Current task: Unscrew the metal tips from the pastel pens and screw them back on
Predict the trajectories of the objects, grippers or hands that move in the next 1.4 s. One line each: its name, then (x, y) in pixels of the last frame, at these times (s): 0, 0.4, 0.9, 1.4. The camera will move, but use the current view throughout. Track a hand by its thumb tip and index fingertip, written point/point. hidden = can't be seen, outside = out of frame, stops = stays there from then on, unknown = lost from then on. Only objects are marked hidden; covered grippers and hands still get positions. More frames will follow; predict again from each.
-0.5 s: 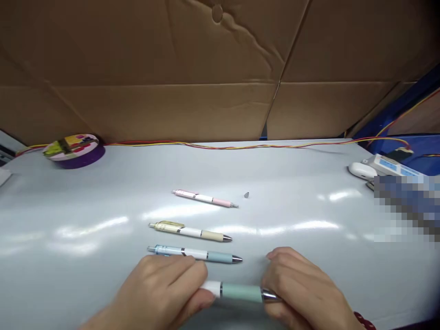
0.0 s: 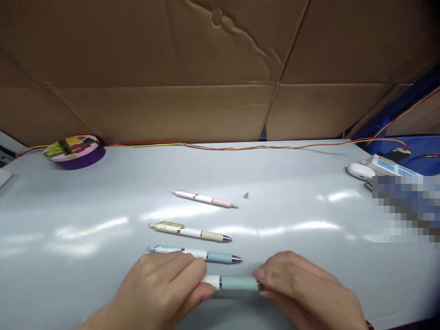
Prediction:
mint green pen: (213, 282) (213, 278) (217, 292) (219, 288)
metal cone pen tip: (261, 285) (265, 278) (268, 298) hidden
left hand: (209, 280)/(189, 295) (211, 279)/(191, 293) (218, 293)/(191, 299) (218, 291)/(204, 281)
right hand: (264, 290)/(255, 284) (259, 304)/(250, 274) (268, 307)/(271, 308) (266, 287)/(280, 313)

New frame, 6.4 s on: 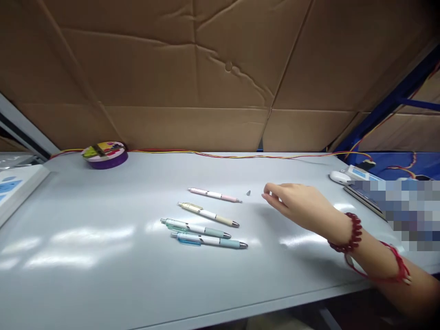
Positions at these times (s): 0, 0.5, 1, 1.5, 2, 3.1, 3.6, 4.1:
pink pen: (214, 194) (214, 194) (214, 194) (221, 195) (225, 230) (226, 230) (228, 234) (228, 240)
metal cone pen tip: (248, 192) (248, 192) (262, 196) (281, 200) (275, 233) (270, 224) (268, 229) (270, 234)
right hand: (268, 195)/(275, 202) (267, 187)/(262, 182) (254, 196)/(243, 193) (283, 202)/(280, 205) (280, 244)/(276, 239) (274, 233)/(267, 225) (271, 238)/(265, 230) (273, 238)/(266, 246)

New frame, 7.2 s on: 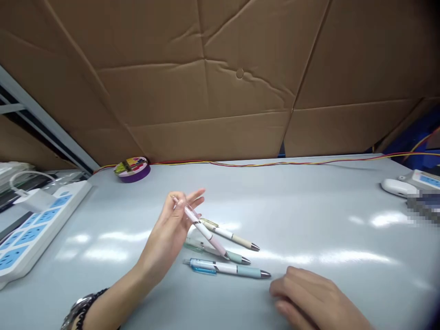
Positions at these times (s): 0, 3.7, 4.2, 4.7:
light blue pen: (227, 269) (234, 288) (230, 275) (216, 247)
pink pen: (201, 227) (224, 229) stops
metal cone pen tip: (265, 274) (288, 290) (319, 289) (287, 226)
left hand: (182, 197)/(183, 209) (254, 293)/(265, 283) (240, 283)/(269, 280) (226, 256)/(235, 257)
right hand: (279, 301)/(279, 309) (283, 297)/(280, 289) (328, 278)/(331, 309) (298, 230)/(288, 234)

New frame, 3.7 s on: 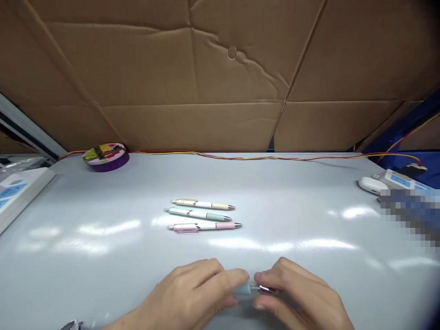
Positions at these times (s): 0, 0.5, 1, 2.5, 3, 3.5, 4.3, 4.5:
light blue pen: (210, 289) (205, 276) (197, 242) (188, 256) stops
pink pen: (205, 226) (205, 226) (205, 226) hidden hidden (206, 287) (204, 277) (204, 277)
metal cone pen tip: (238, 225) (238, 225) (238, 225) hidden hidden (248, 295) (246, 275) (246, 274)
metal cone pen tip: (265, 290) (296, 290) (270, 222) (264, 210) stops
left hand: (230, 295)/(243, 281) (216, 284)/(246, 280) (206, 252)/(215, 253) unknown
right hand: (259, 296)/(257, 287) (306, 279)/(305, 306) (280, 225)/(270, 229) unknown

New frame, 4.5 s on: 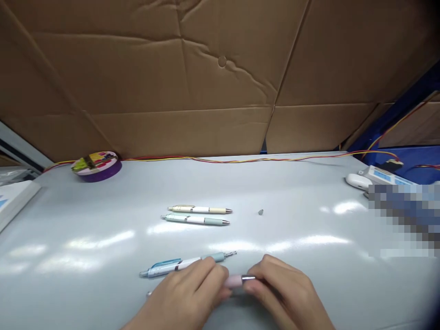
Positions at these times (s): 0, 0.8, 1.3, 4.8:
mint green pen: (196, 219) (196, 219) (196, 219) (215, 303)
pink pen: (206, 285) (212, 290) (210, 284) (201, 249)
metal cone pen tip: (248, 279) (253, 285) (252, 275) (274, 230)
metal cone pen tip: (226, 222) (226, 222) (226, 222) (263, 300)
left hand: (223, 287)/(219, 295) (229, 288)/(224, 298) (220, 285)/(240, 274) (236, 302)/(231, 309)
right hand: (251, 278)/(253, 298) (247, 306)/(245, 270) (258, 278)/(249, 273) (259, 314)/(258, 294)

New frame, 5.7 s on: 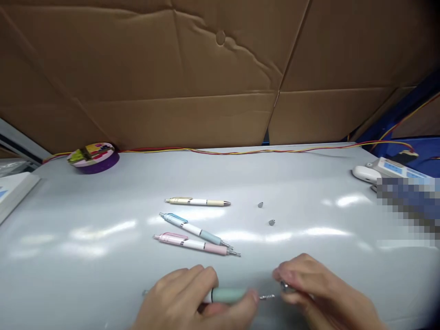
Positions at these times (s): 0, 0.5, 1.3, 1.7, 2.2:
mint green pen: (210, 295) (199, 260) (199, 251) stops
cream pen: (198, 202) (198, 202) (226, 213) (234, 304) (220, 287)
metal cone pen tip: (286, 287) hidden hidden (280, 217) (280, 217)
left hand: (209, 283)/(249, 285) (202, 266)/(234, 258) outside (226, 309)/(235, 318) (225, 294)/(230, 288)
right hand: (296, 278)/(294, 272) (304, 232)/(286, 231) (266, 210)/(277, 232) (281, 309)/(295, 327) (261, 280)/(273, 301)

